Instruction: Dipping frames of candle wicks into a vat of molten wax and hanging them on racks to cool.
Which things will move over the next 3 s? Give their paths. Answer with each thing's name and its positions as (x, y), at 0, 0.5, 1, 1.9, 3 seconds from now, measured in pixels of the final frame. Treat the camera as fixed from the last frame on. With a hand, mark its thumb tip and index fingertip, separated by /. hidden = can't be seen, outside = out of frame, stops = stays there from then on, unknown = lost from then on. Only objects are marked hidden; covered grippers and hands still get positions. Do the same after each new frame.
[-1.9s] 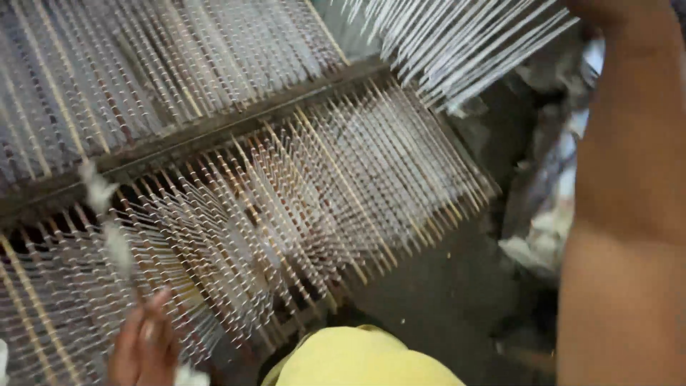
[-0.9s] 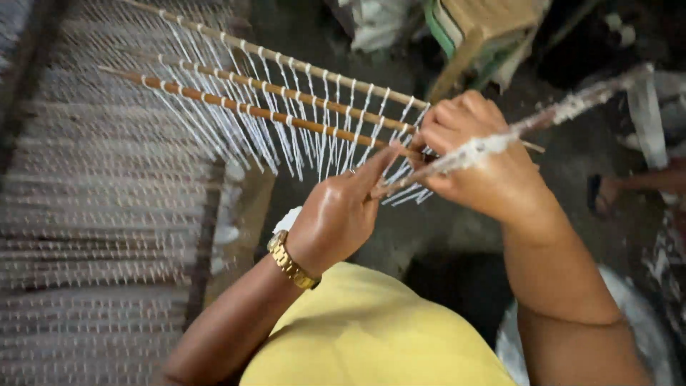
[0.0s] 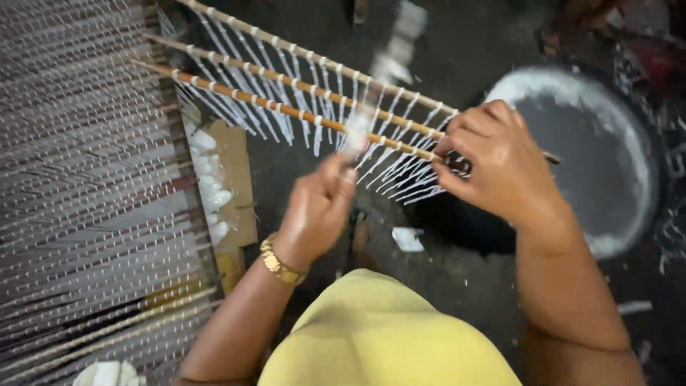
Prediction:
bunch of three wooden rods with white wicks: (338, 100) (418, 201) (504, 268) (563, 297) (572, 311)
wax-coated stirring stick: (352, 150) (408, 253) (496, 333) (571, 374) (544, 325)
left hand: (351, 174)/(359, 145) (381, 255)/(403, 223) (463, 327)/(505, 301) (532, 361)/(595, 353) (511, 337)/(548, 318)
right hand: (439, 157)/(445, 154) (517, 290)/(527, 296) (604, 377)/outside outside outside

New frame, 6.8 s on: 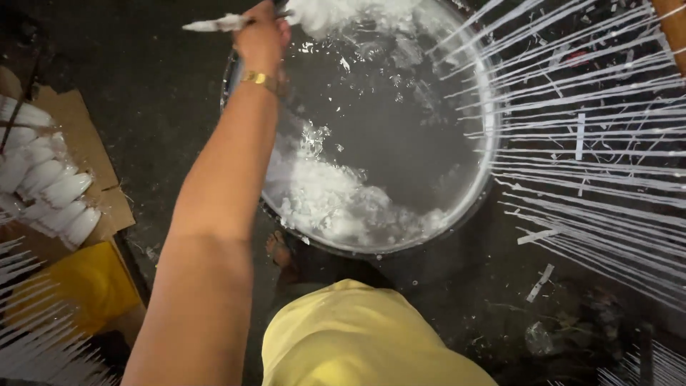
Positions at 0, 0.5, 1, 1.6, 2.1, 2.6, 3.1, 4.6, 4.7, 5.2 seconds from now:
bunch of three wooden rods with white wicks: hidden hidden hidden (392, 119) (373, 106) (345, 104) (345, 110) (479, 122) (503, 126) (538, 126)
wax-coated stirring stick: (263, 16) (265, 49) (202, 165) (213, 273) (206, 278) (216, 285) (184, 305) (405, 247) (404, 240) (342, 256)
left hand: (270, 17)/(271, 16) (279, 33)/(294, 72) (217, 152)/(221, 142) (216, 262)/(227, 245) (209, 267)/(226, 253) (220, 274)/(232, 260) (201, 295)/(204, 284) (413, 254)/(418, 238) (408, 246)/(411, 236) (348, 261)/(353, 246)

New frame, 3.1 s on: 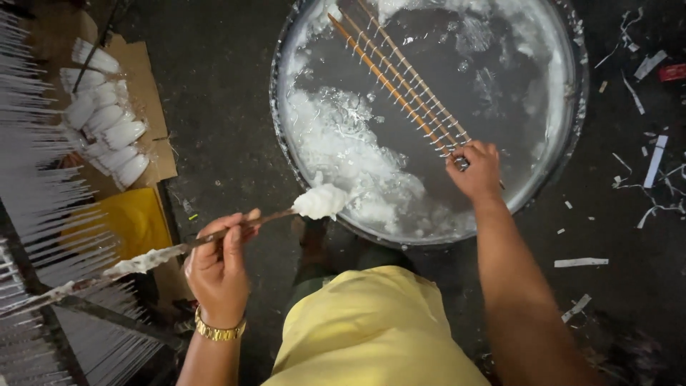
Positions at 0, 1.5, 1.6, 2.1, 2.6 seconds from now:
bunch of three wooden rods with white wicks: (400, 83) (562, 87) (594, 92) (641, 91) (540, 70)
wax-coated stirring stick: (220, 234) (441, 226) (440, 221) (374, 224) (400, 224)
left hand: (236, 228)/(241, 219) (449, 234)/(457, 219) (444, 226)/(449, 218) (379, 230)/(386, 217) (401, 235)/(409, 205)
right hand: (451, 160)/(454, 157) (593, 184)/(605, 180) (612, 190)/(624, 187) (651, 195)/(663, 188) (571, 193)/(581, 182)

